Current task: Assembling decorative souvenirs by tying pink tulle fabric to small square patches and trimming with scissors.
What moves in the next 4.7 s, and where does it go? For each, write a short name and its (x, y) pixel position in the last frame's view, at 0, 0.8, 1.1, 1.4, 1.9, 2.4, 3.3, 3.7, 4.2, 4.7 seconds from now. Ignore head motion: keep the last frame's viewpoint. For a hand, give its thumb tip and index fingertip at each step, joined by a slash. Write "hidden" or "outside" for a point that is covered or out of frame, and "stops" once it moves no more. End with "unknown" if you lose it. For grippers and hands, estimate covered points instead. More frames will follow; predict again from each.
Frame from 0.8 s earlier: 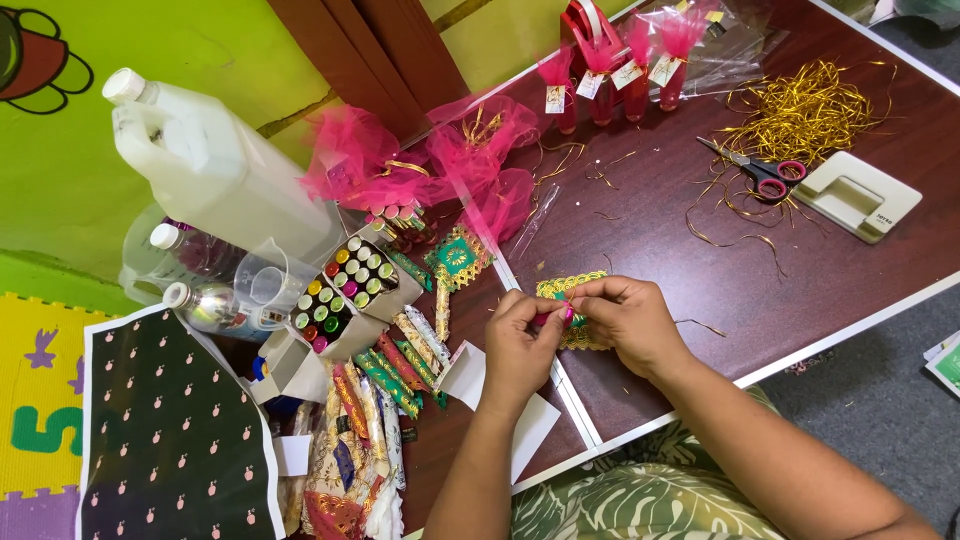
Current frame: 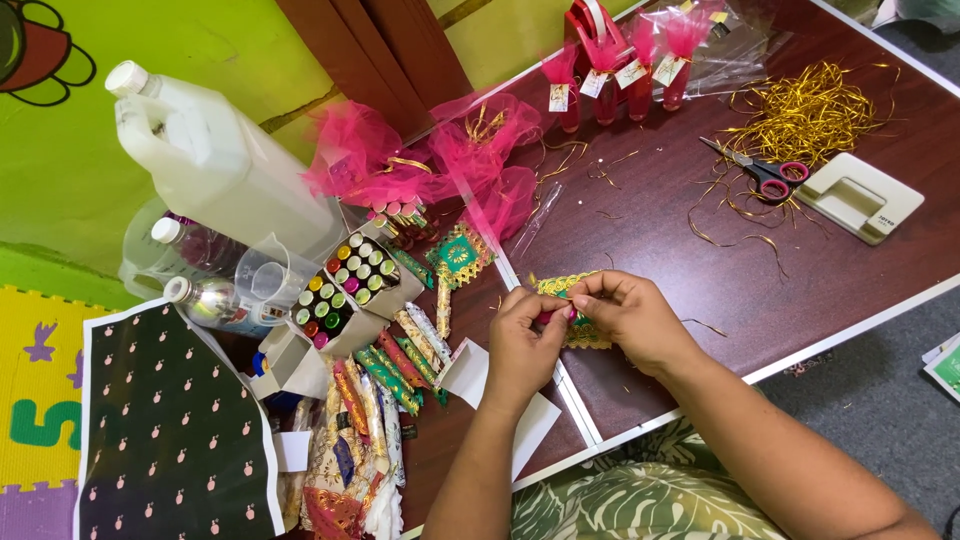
gold twist tie: (558, 297) (561, 300) (557, 303) (553, 307) (547, 312) (551, 312) (561, 317) (554, 319) (551, 319) (571, 314)
left hand: (566, 314)/(569, 306) (565, 311)/(568, 306) (572, 313)/(574, 309) (567, 311)/(568, 307) (567, 311)/(564, 289) (567, 316)/(569, 307) (565, 314)/(536, 254) (566, 314)/(561, 300) (564, 314)/(549, 316) (539, 311)/(523, 319)

